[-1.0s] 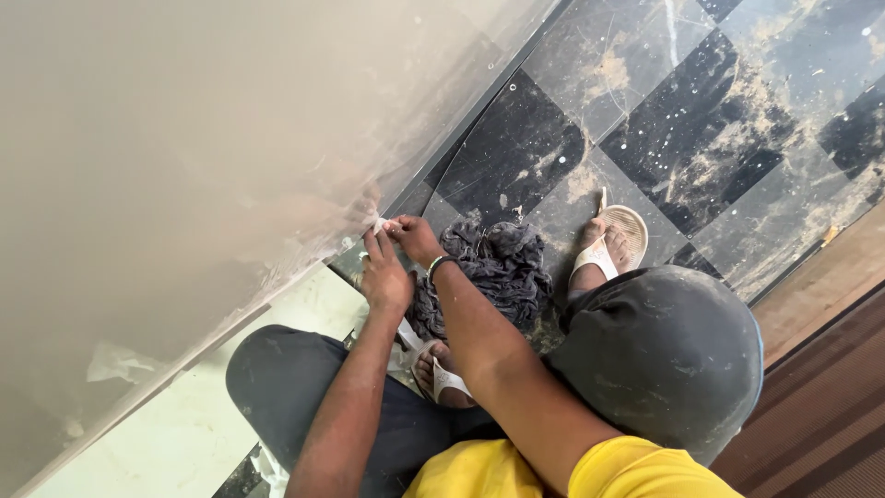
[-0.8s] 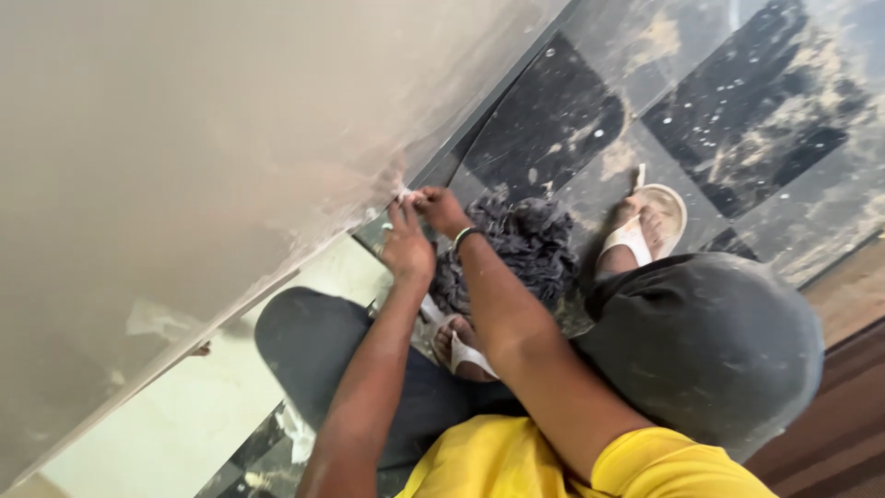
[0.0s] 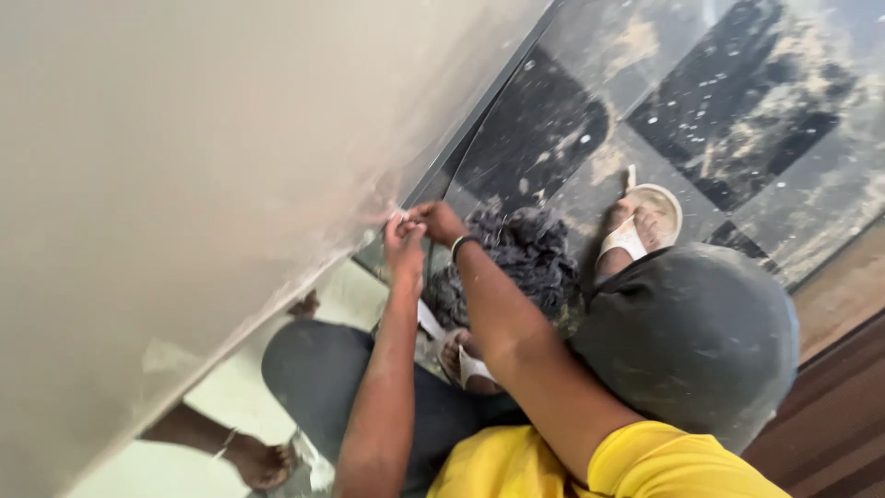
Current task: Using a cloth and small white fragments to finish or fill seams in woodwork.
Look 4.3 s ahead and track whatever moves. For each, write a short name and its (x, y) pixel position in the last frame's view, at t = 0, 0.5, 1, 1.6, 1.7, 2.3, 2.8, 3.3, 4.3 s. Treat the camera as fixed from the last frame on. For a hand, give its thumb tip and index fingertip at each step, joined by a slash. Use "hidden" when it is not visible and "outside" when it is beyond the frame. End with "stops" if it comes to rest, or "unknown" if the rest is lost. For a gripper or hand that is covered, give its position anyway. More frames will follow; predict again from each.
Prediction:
left hand: (420, 226)/(404, 214) (403, 210)/(400, 208) (382, 210)/(384, 206) (405, 218)/(403, 227) (392, 214)/(387, 212) (388, 212)/(374, 207) (448, 281)/(441, 271) outside outside
right hand: (409, 217)/(407, 221) (416, 215)/(417, 217) (390, 244)/(394, 222) (401, 226)/(405, 219) (401, 219)/(405, 217) (412, 198)/(409, 202) (462, 230)/(457, 236) outside unknown

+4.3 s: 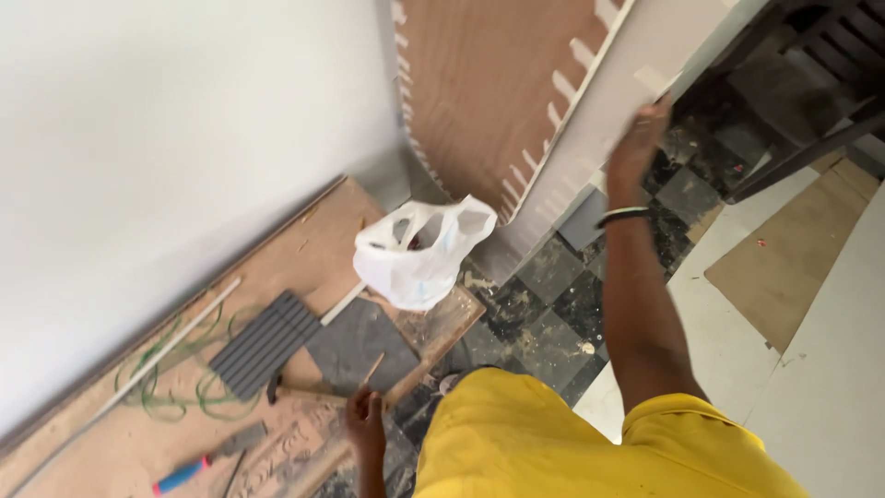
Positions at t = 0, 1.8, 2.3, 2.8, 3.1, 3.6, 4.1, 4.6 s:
small strip of masking tape: hidden hidden (656, 214) outside outside outside outside outside
right hand: (658, 107)/(683, 94) outside (742, 65)/(707, 57) outside outside outside outside outside

